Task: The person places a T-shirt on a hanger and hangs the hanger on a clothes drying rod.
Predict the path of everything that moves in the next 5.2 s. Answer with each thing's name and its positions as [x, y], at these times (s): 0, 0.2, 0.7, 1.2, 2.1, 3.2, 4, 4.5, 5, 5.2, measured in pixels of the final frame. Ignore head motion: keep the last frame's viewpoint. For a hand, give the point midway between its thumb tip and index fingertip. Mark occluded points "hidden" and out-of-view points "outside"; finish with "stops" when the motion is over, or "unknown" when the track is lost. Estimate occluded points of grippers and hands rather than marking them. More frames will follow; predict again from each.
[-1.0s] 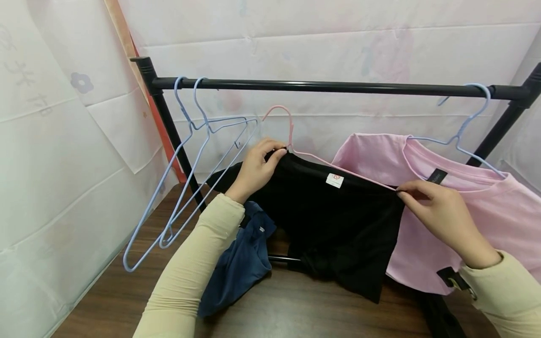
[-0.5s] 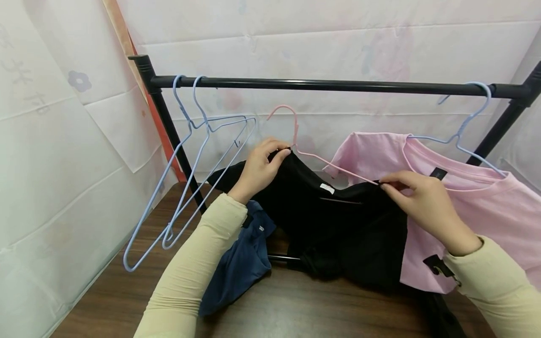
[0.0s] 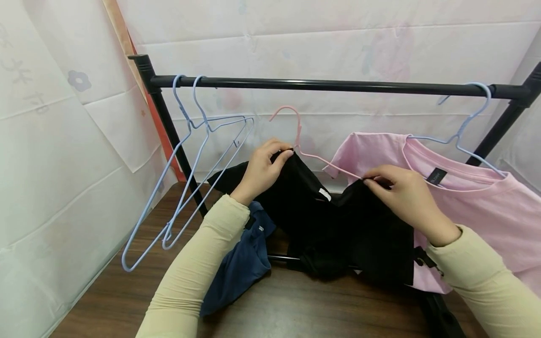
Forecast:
black T-shirt: [325, 225] [326, 227] [326, 228] [326, 228] [326, 227] [329, 219] [330, 215] [331, 215] [335, 214] [337, 214]
pink wire hanger: [298, 153] [299, 152] [299, 153] [302, 153] [313, 153] [331, 147] [323, 144] [323, 146] [327, 144] [330, 144]
left hand: [287, 151] [288, 151] [288, 151] [290, 152] [291, 151] [273, 153] [266, 152] [264, 155] [253, 156] [249, 163]
right hand: [360, 180] [351, 176] [347, 170] [348, 176] [353, 176] [372, 174] [378, 177] [384, 179] [390, 178] [393, 178]

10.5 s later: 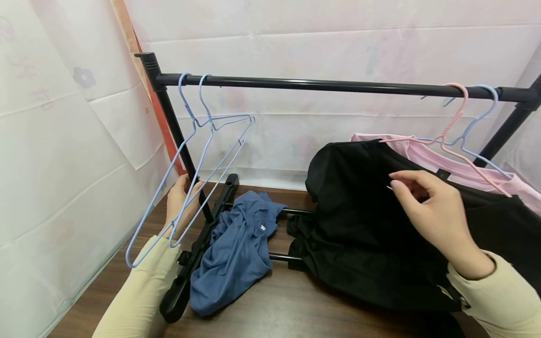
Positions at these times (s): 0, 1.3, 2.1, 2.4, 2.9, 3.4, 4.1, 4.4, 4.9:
blue wire hanger: [214, 131] [214, 131] [214, 131] [214, 131] [214, 131] [215, 131] [214, 131] [218, 126] [228, 116]
right hand: [387, 179] [255, 177] [192, 187] [182, 190] [177, 187] [181, 189] [186, 184] [191, 178] [207, 171]

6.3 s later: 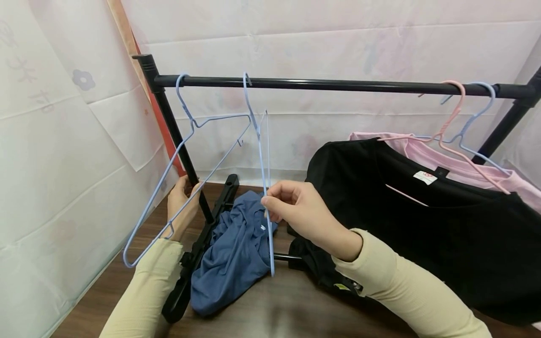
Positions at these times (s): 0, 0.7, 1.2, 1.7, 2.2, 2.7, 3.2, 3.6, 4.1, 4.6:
blue wire hanger: [258, 135] [280, 152] [295, 155] [301, 155] [303, 157] [308, 159] [311, 161] [311, 165] [310, 168] [312, 171]
left hand: [190, 179] [191, 180] [190, 181] [186, 181] [196, 188] [230, 189] [250, 183] [262, 196] [259, 209] [257, 205]
right hand: [255, 205] [281, 207] [302, 204] [315, 200] [325, 197] [332, 198] [336, 202] [337, 206] [337, 209] [338, 211]

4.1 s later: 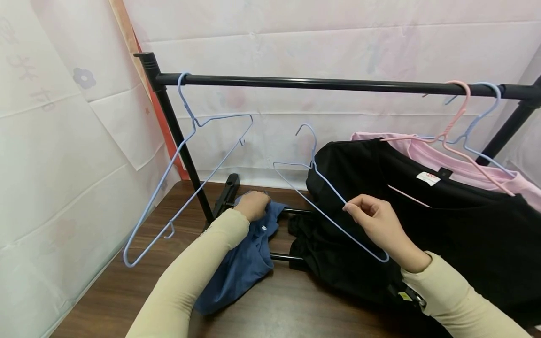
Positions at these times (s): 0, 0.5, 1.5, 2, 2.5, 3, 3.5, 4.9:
blue wire hanger: [312, 168] [314, 171] [318, 174] [322, 172] [317, 175] [310, 180] [307, 183] [305, 166]
blue T-shirt: [243, 255] [243, 253] [246, 239] [248, 244] [247, 244] [246, 243] [246, 242] [251, 238]
left hand: [260, 208] [258, 205] [268, 172] [265, 182] [258, 183] [254, 178] [253, 176] [268, 162]
right hand: [339, 210] [340, 212] [345, 214] [348, 213] [349, 218] [346, 224] [341, 226] [328, 206]

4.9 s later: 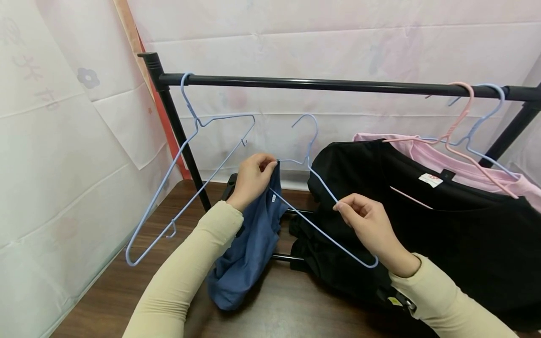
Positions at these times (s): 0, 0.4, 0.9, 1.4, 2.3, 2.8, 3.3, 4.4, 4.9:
blue wire hanger: [307, 166] [304, 160] [299, 157] [299, 156] [295, 159] [296, 159] [295, 158] [291, 149] [286, 146]
blue T-shirt: [252, 238] [255, 233] [260, 232] [261, 231] [257, 231] [257, 232] [257, 232] [258, 227] [260, 227]
left hand: [270, 162] [276, 158] [284, 155] [285, 158] [283, 156] [283, 158] [281, 156] [276, 148] [272, 147]
right hand: [330, 207] [328, 203] [322, 201] [322, 199] [322, 203] [328, 201] [330, 196] [282, 232] [290, 233]

